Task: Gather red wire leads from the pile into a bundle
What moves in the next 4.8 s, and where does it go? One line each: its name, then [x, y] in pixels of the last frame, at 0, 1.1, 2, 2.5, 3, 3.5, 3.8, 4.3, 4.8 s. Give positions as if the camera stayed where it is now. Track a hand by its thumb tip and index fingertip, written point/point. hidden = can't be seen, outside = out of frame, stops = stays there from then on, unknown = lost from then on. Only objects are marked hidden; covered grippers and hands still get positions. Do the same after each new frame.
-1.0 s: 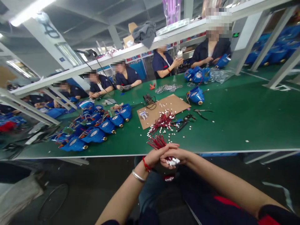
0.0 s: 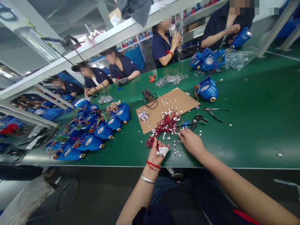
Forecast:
bundle of red wire leads with white connectors: [157, 147] [148, 148] [134, 142] [145, 151] [143, 150] [147, 149] [143, 149] [145, 151] [145, 152]
left hand: [157, 138]/[159, 145] [152, 143]/[156, 141] [139, 138]/[139, 135] [148, 144]/[151, 143] [146, 144]/[148, 145] [154, 144]/[156, 142] [149, 145]/[151, 147] [149, 145]/[150, 145] [148, 146]/[149, 146]
right hand: [180, 135]/[181, 136] [158, 146]/[160, 149] [168, 128]/[169, 126] [172, 127]/[171, 126] [163, 144]/[163, 143] [157, 139]/[158, 141] [167, 134]/[166, 131] [179, 136]/[181, 136] [182, 136]/[182, 139]

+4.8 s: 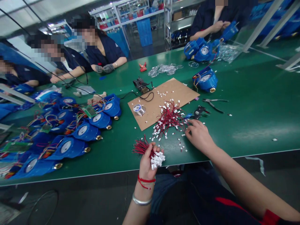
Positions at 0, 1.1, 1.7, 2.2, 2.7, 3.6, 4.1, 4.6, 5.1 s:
bundle of red wire leads with white connectors: [149, 153] [155, 157] [143, 158] [152, 157] [146, 156] [140, 158] [150, 160] [136, 162] [145, 159]
left hand: [153, 145]/[154, 144] [160, 149]/[162, 146] [145, 150]/[147, 149] [156, 149]/[157, 148] [148, 148]/[150, 147] [141, 149]/[143, 151] [150, 151]/[153, 150] [138, 151]/[139, 152] [148, 150]/[149, 149]
right hand: [188, 130]/[188, 132] [162, 154]/[159, 153] [166, 143]/[167, 143] [175, 142]/[173, 141] [164, 135]/[160, 132] [161, 138]/[161, 137] [157, 154]/[152, 152] [153, 135]/[148, 131] [151, 156]/[148, 156]

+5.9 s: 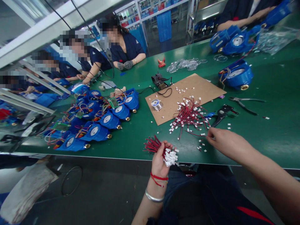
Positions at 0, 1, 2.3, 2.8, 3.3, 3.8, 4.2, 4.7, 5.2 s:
bundle of red wire leads with white connectors: [162, 151] [170, 150] [160, 144] [174, 149] [169, 147] [159, 148] [163, 149] [172, 149] [172, 148]
single red wire lead: [181, 132] [181, 132] [184, 133] [182, 141] [174, 140] hidden hidden hidden hidden
left hand: [163, 144]/[166, 143] [176, 144]/[177, 143] [166, 138]/[167, 136] [183, 149]/[187, 149] [176, 143]/[176, 143] [164, 143]/[165, 142] [168, 143]/[169, 143] [180, 144]/[180, 143] [177, 142]/[177, 141]
right hand: [207, 136]/[210, 140] [181, 152]/[179, 153] [195, 137]/[195, 141] [188, 140]/[188, 143] [174, 141]/[174, 146] [182, 134]/[182, 135] [184, 137]/[184, 138] [187, 138]/[185, 137] [217, 128]/[210, 123]

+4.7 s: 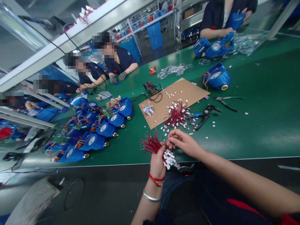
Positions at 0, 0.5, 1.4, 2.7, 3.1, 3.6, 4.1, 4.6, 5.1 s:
bundle of red wire leads with white connectors: [159, 151] [159, 150] hidden [149, 145] [155, 140] [162, 137] [163, 140] [151, 142] [152, 145]
black wire stripper: [206, 114] [206, 114] [233, 117] [228, 116] stops
right hand: [170, 139]/[169, 138] [200, 128]/[193, 123] [248, 125]/[235, 121] [172, 120]/[173, 121] [175, 117]/[175, 120] [167, 128]/[169, 133] [166, 131]/[164, 130] [177, 142]/[179, 143] [173, 136]/[174, 134]

